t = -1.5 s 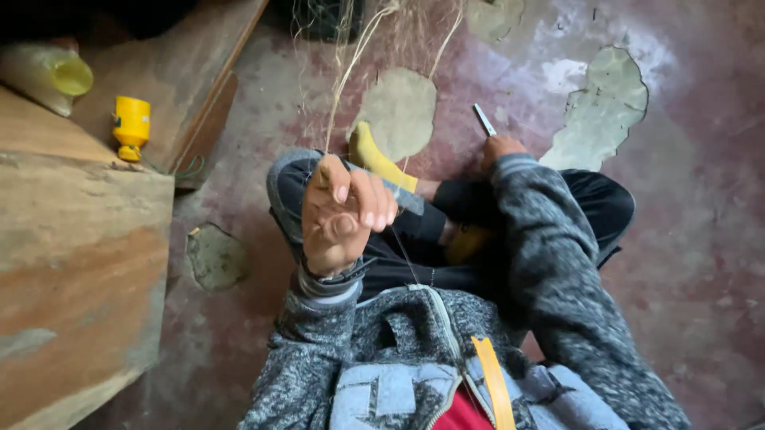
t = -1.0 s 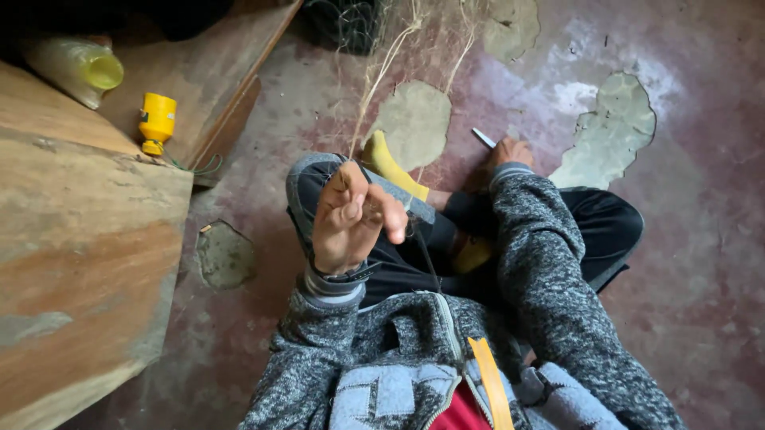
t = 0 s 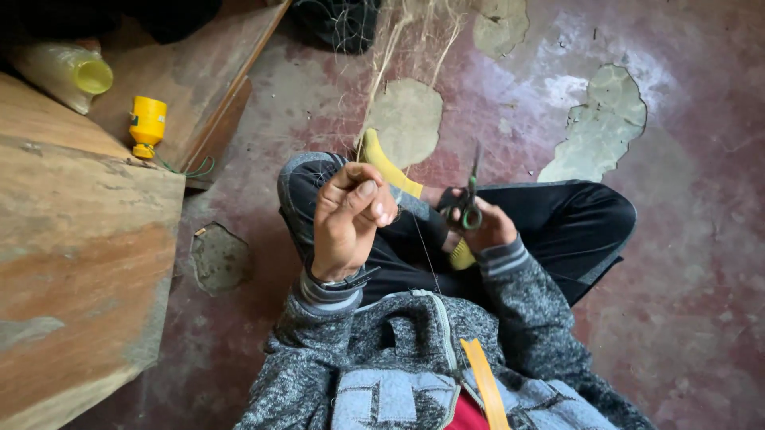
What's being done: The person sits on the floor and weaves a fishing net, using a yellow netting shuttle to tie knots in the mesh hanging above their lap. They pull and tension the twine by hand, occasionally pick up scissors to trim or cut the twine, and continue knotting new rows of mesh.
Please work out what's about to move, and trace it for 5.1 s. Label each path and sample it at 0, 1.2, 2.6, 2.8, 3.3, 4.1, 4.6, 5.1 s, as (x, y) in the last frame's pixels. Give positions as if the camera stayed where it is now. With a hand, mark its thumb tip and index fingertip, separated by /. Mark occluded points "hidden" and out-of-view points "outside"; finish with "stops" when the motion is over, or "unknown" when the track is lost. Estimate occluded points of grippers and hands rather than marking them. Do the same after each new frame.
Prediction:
black-handled scissors: (471, 191) (454, 210) (450, 212) (452, 211) (445, 229) (460, 229) (466, 230) (470, 235)
fishing net with pale twine: (400, 48) (413, 55) (409, 58) (411, 60) (415, 61) (431, 67) (433, 69) (436, 74)
left hand: (373, 184)/(380, 179) (377, 191)/(388, 189) (386, 193)/(389, 183) (386, 198)/(391, 169) (391, 212)/(397, 178) (406, 216)/(412, 194) (407, 219)/(412, 197) (408, 220)/(414, 201)
right hand: (478, 203)/(454, 189) (476, 224)/(469, 194) (476, 219)/(464, 196) (473, 223)/(465, 197) (458, 264)/(447, 230) (481, 246)/(473, 219) (489, 247)/(482, 217) (494, 248)/(485, 223)

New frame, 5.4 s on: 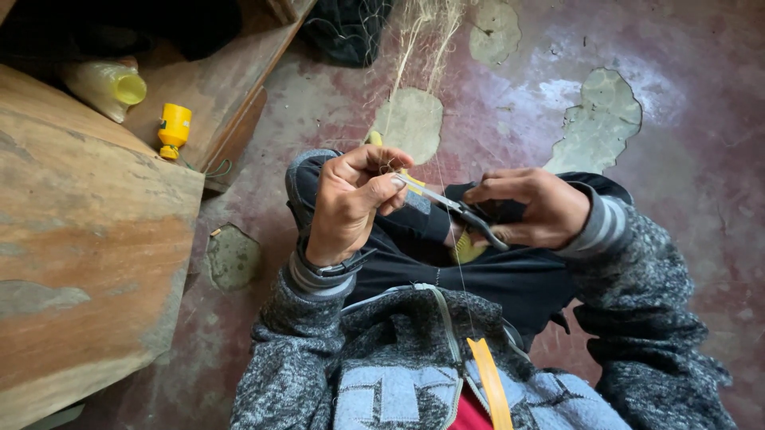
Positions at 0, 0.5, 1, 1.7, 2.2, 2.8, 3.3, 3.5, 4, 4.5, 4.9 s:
black-handled scissors: (457, 208) (463, 213) (448, 214) (446, 223) (446, 222) (448, 224) (451, 231) (445, 228) (442, 225) (442, 226) (446, 236)
left hand: (402, 178)/(407, 161) (404, 183)/(410, 151) (407, 176)/(393, 142) (409, 182)/(392, 153) (407, 184)/(394, 153) (409, 186)/(398, 155) (409, 185)/(395, 155) (414, 185)/(400, 158) (413, 188)/(399, 160) (413, 189)/(399, 162) (406, 186)/(391, 161)
right hand: (475, 241)/(464, 207) (480, 259)/(458, 235) (457, 258)/(441, 231) (454, 263)/(440, 236) (455, 263)/(441, 234) (453, 262)/(442, 239) (458, 278)/(440, 243) (449, 274)/(435, 241) (445, 269)/(435, 240) (445, 267)/(438, 241) (438, 275)/(434, 234)

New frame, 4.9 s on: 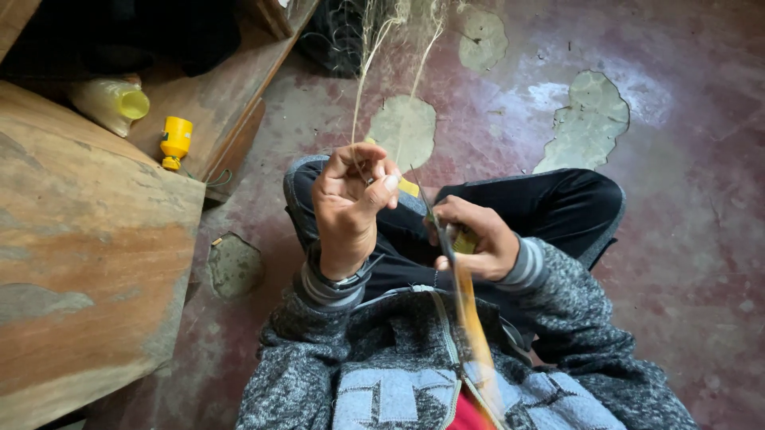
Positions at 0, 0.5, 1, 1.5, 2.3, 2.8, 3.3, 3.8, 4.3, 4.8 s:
black-handled scissors: (435, 221) (423, 213) (421, 214) (431, 221) (455, 205) (440, 189) (494, 138) (496, 129) stops
fishing net with pale twine: (394, 48) (398, 47) (397, 47) (399, 47) (393, 45) (390, 42) (380, 40) (387, 32) (397, 35) (417, 29)
left hand: (396, 177)/(381, 154) (400, 181)/(383, 156) (398, 182)/(383, 157) (393, 185)/(385, 158) (347, 158)/(355, 161) (342, 155)/(349, 157) (325, 150)/(347, 144) (331, 145)/(341, 141) (346, 143)/(352, 141) (365, 145)/(372, 141)
right hand: (432, 265)/(426, 226) (425, 258)/(419, 228) (425, 255)/(419, 228) (435, 263)/(425, 236) (472, 257)/(448, 225) (439, 233)/(436, 188) (492, 147)/(502, 145) (374, 196)/(364, 195) (380, 178)/(380, 161) (397, 178)/(424, 128)

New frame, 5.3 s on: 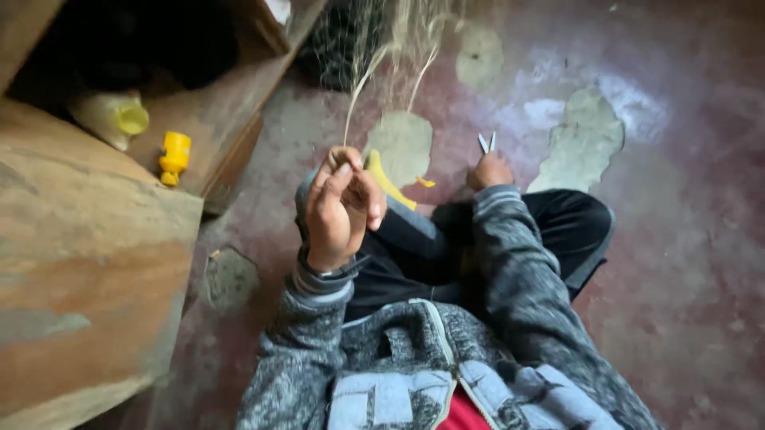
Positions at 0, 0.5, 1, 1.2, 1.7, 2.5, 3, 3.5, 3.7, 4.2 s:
black-handled scissors: (489, 154) (471, 143) (445, 132) (439, 169) (421, 184) (394, 185) (397, 186) (418, 185) (413, 189) (402, 217)
fishing net with pale twine: (394, 60) (371, 36) (382, 27) (387, 36) (388, 52) (381, 56) (386, 56) (383, 58) (382, 59) (374, 63)
left hand: (345, 167)/(355, 165) (319, 146)/(326, 144) (336, 134)/(341, 130) (340, 139)/(347, 136) (345, 156)/(352, 153) (346, 166)/(354, 165) (346, 169)/(355, 167) (343, 168)/(351, 167) (343, 169)/(352, 168) (334, 172)/(340, 172)
right hand: (481, 163)/(487, 163) (472, 154)/(479, 153) (445, 135)/(440, 121) (444, 165)/(431, 162) (424, 209)/(419, 173) (407, 189)/(382, 170) (407, 193)/(384, 175) (422, 206)/(404, 166) (425, 211)/(399, 173) (424, 231)/(390, 203)

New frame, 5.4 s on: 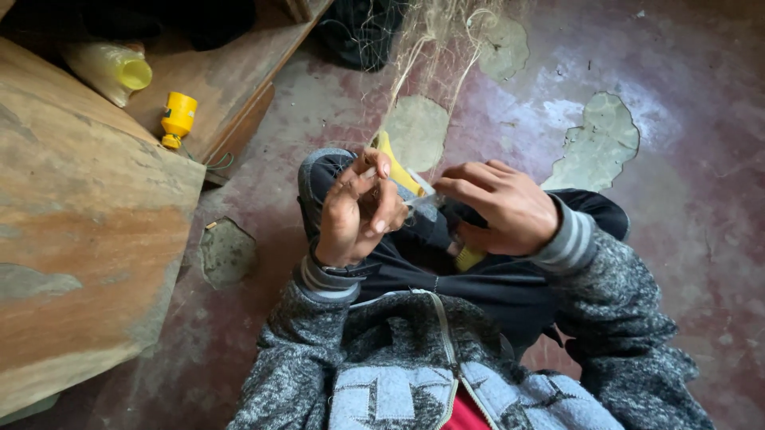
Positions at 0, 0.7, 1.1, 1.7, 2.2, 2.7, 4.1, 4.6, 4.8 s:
black-handled scissors: (433, 196) (430, 205) (436, 210) (430, 214) (425, 212) (425, 213) (499, 149) (521, 166) (521, 166)
yellow netting shuttle: (413, 179) (413, 179) (413, 179) (413, 179) (413, 179) (413, 179) (413, 179) (465, 164) (487, 157)
fishing net with pale twine: (430, 54) (430, 55) (433, 57) (432, 59) (429, 58) (429, 58) (416, 38) (424, 31) (443, 36)
left hand: (373, 171)/(381, 171) (373, 175)/(381, 173) (375, 176)/(382, 174) (373, 179)/(383, 180) (372, 182)/(379, 181) (369, 185)/(379, 185) (347, 159)/(357, 162) (371, 154)/(378, 162) (381, 154)/(390, 164)
right hand: (455, 224)/(432, 186) (453, 228)/(426, 193) (462, 230)/(437, 199) (453, 229)/(429, 199) (451, 222)/(425, 194) (449, 219)/(423, 195) (493, 158)/(497, 138) (470, 168)/(441, 172) (471, 142)/(425, 120)

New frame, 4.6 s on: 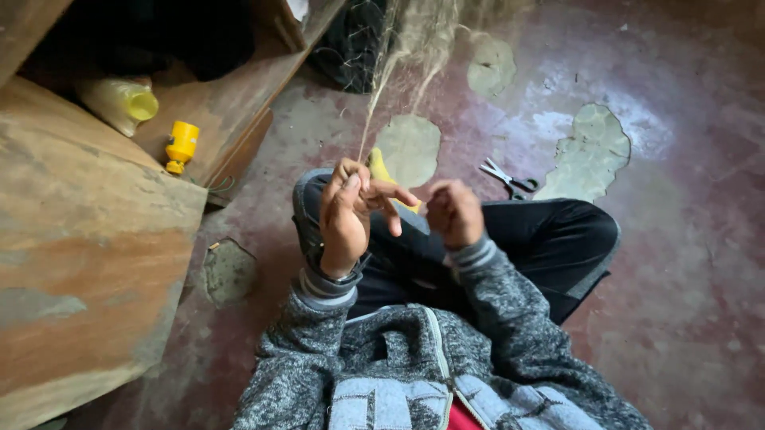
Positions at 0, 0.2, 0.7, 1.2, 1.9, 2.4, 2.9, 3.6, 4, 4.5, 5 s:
yellow netting shuttle: (431, 188) (450, 182) (483, 186) (495, 193) (495, 202) (541, 216) (609, 302) (479, 285) (498, 195) (494, 204) (500, 209)
fishing net with pale twine: (404, 60) (420, 65) (434, 65) (449, 71) (444, 64) (440, 61) (443, 64) (441, 78) (435, 72) (431, 72) (428, 75)
left hand: (355, 178)/(363, 185) (365, 177)/(375, 186) (361, 164)/(373, 175) (378, 182)/(394, 168) (360, 195)/(377, 194) (397, 215)/(402, 191) (394, 211)/(390, 192) (396, 210)/(381, 227) (391, 204)/(383, 223) (370, 197)/(369, 219) (371, 186)/(374, 204)
right hand: (461, 184)/(433, 189) (455, 161)/(412, 141) (453, 180)/(447, 177) (467, 182)/(458, 182) (472, 190)/(462, 186) (512, 194)/(501, 170) (546, 277)/(504, 268) (426, 259)/(432, 227) (454, 184)/(446, 177) (450, 189)/(444, 182) (456, 189)/(450, 185)

